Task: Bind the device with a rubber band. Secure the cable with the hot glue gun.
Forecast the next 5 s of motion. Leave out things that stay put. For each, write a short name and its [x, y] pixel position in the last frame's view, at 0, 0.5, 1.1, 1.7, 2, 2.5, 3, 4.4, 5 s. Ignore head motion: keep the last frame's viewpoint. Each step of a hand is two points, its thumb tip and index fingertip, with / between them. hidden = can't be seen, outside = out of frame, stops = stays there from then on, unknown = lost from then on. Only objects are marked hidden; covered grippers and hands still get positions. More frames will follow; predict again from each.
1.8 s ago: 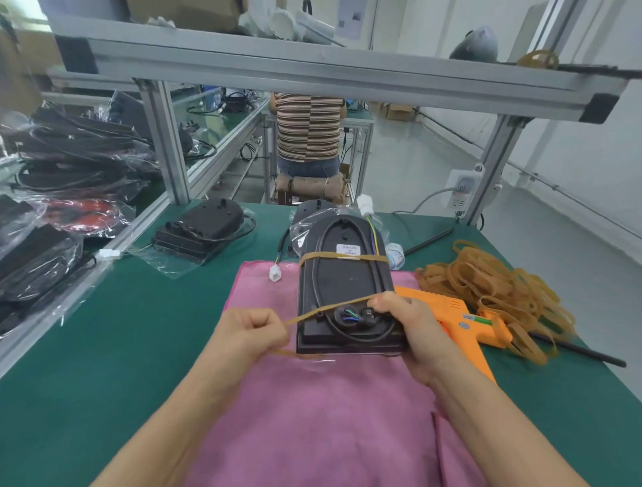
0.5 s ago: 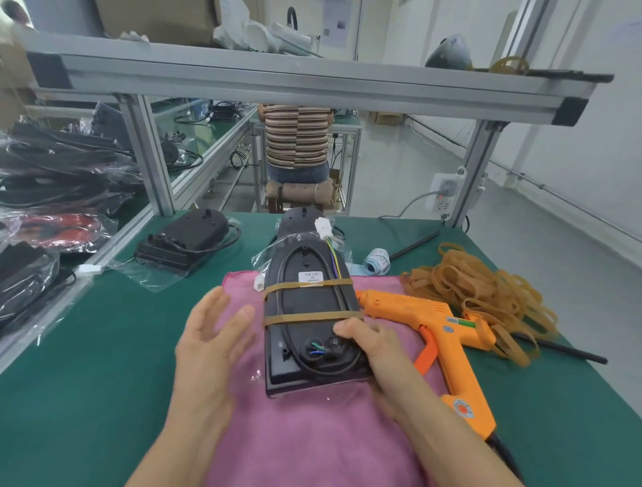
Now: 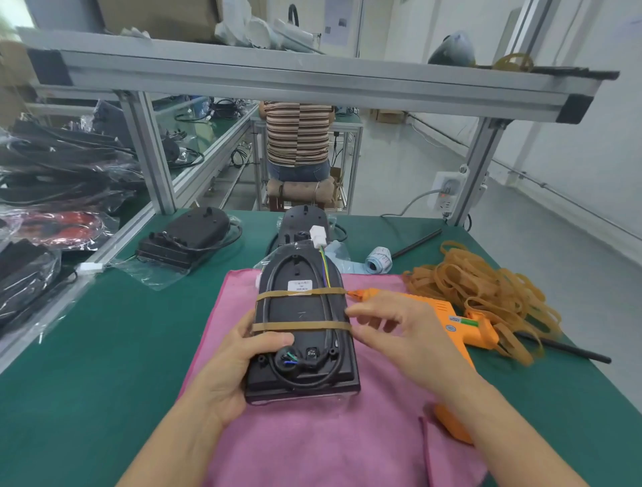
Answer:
black device with cable: [301, 323] [311, 327] [320, 321] [320, 337] [324, 347] [321, 346] [315, 338] [308, 334] [307, 333]
tan rubber band: [301, 325] [311, 328] [320, 320] [326, 327] [328, 332] [326, 330] [321, 324] [317, 317] [303, 317]
orange hot glue gun: [446, 321] [446, 321] [446, 321] [446, 321] [446, 321] [439, 322] [446, 325] [402, 241] [393, 241]
left hand: [292, 347]/[296, 313] [302, 355]/[305, 313] [317, 358]/[314, 316] [310, 327]/[318, 323] [313, 328]/[319, 328] [312, 322]/[313, 326] [300, 312]/[301, 317] [299, 306]/[305, 312] [298, 305]/[303, 306]
right hand: [351, 329]/[342, 314] [369, 325]/[372, 326] [373, 309]/[361, 311] [341, 332]/[321, 328] [344, 339]/[326, 340] [435, 329]/[457, 347] [434, 357]/[460, 361] [390, 272]/[384, 275] [406, 257]/[393, 267]

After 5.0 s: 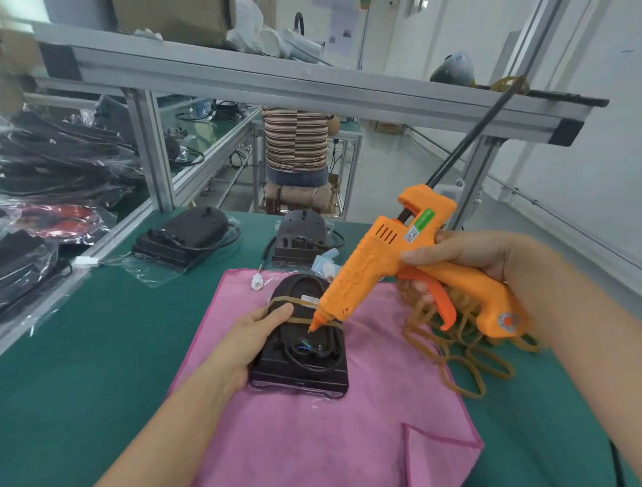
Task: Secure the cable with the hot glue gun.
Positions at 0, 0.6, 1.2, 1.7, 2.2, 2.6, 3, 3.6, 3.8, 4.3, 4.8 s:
right hand: [403, 266]/[389, 274] [389, 267]/[379, 274] [391, 266]/[381, 272] [394, 272]/[382, 274] [392, 275]/[378, 274] [388, 274]/[378, 273] [391, 271]/[379, 271] [396, 275]/[389, 276] [392, 276]/[386, 279] [392, 279]/[385, 282] [399, 284]/[384, 284]

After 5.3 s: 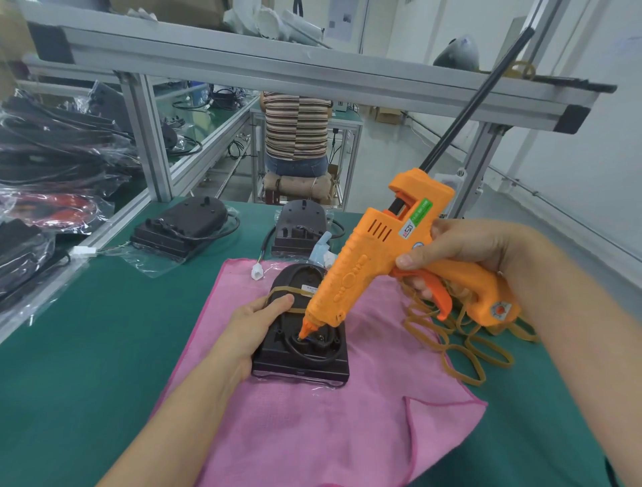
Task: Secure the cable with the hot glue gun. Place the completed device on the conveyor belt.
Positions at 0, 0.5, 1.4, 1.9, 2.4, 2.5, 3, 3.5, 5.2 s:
black device with cable: [301, 325] [302, 325] [301, 326] [300, 326] [301, 326] [301, 326] [288, 303] [281, 279] outside
tan rubber band: [297, 310] [297, 310] [297, 310] [297, 311] [297, 311] [296, 310] [289, 291] [285, 272] outside
orange hot glue gun: [389, 241] [391, 238] [392, 241] [394, 240] [392, 243] [391, 243] [445, 268] [413, 315] hidden
left hand: [293, 298]/[297, 301] [292, 298]/[297, 300] [293, 297]/[297, 299] [293, 298]/[297, 298] [293, 298]/[297, 299] [293, 298]/[296, 299] [267, 292]/[274, 286] [257, 269]/[252, 258] outside
right hand: [395, 267]/[385, 268] [397, 265]/[385, 265] [398, 271]/[388, 272] [400, 269]/[390, 269] [399, 272]/[385, 264] [396, 271]/[383, 263] [439, 262]/[427, 285] [411, 323]/[435, 358] outside

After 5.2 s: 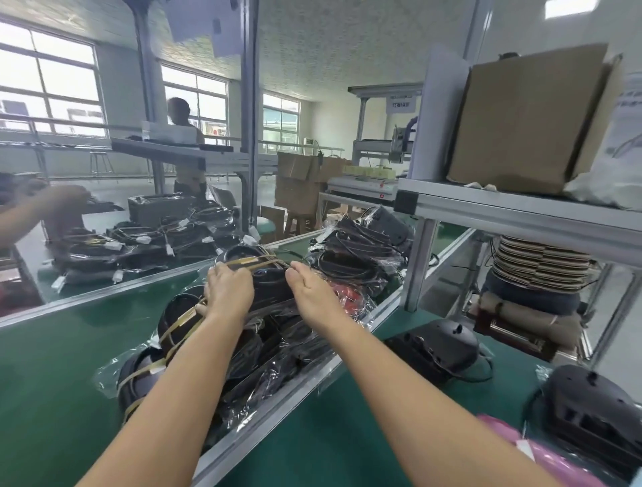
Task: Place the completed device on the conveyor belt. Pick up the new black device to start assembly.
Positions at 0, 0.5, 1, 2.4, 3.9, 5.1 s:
black device with cable: [259, 279] [258, 282] [323, 296] hidden hidden hidden
black device with cable: [594, 417] [594, 417] [594, 417] [613, 393] outside outside
left hand: [236, 273]/[217, 262] [239, 257]/[225, 272] [414, 310]/[389, 294] [572, 383]/[575, 378] outside outside
right hand: [287, 267]/[291, 260] [453, 363]/[448, 342] outside outside outside outside

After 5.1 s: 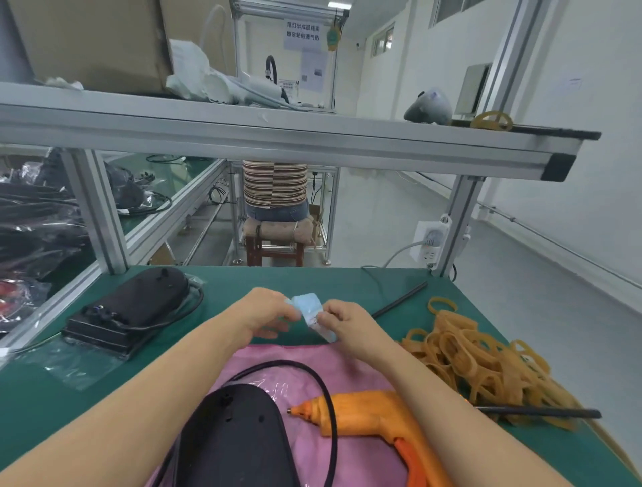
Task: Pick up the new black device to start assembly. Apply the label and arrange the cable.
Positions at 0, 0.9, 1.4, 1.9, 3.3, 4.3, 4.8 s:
black device with cable: [237, 442] [237, 442] [237, 442] [237, 442] [237, 442] outside outside
label roll with blue backing strip: [313, 313] [349, 325] [344, 314] [336, 315] [325, 324] stops
small white label: hidden hidden [309, 344] [325, 336] [231, 436] [242, 445] [244, 454]
left hand: [299, 320]/[301, 306] [312, 346]/[315, 347] [301, 355]/[306, 353] [318, 355]/[325, 341] [208, 382]/[217, 358] [223, 479]/[231, 417] outside/[265, 431]
right hand: [317, 315]/[323, 327] [320, 352]/[325, 331] [350, 337]/[340, 316] [316, 354]/[322, 342] [220, 431]/[236, 438] outside [289, 467]/[294, 479]

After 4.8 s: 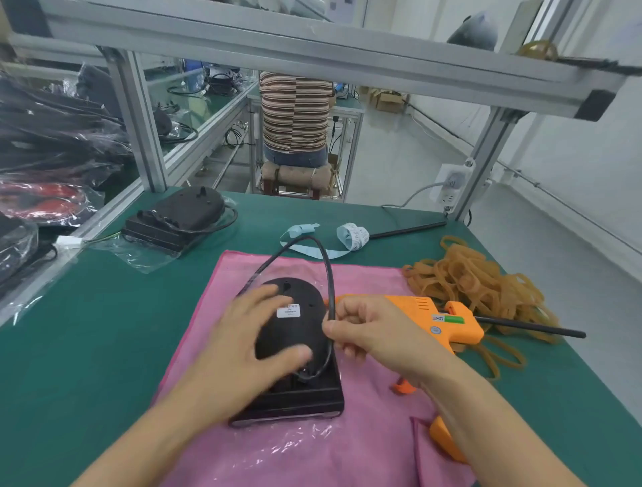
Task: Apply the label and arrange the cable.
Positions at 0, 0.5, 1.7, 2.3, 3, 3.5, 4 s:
black device with cable: [291, 349] [290, 346] [284, 329] [278, 303] stops
small white label: [289, 311] hidden [287, 294] [282, 275] [282, 278] [275, 274] [269, 272]
left hand: [316, 361]/[305, 298] [322, 359]/[321, 307] [242, 325]/[258, 307] [242, 295]/[246, 308] [254, 317]/[265, 311] [287, 331]/[273, 320] [292, 319]/[310, 295]
right hand: [321, 327]/[325, 334] [307, 337]/[325, 337] [315, 305]/[303, 274] [300, 274]/[308, 267] [335, 363]/[308, 350] [334, 293]/[323, 294] [308, 284]/[301, 282]

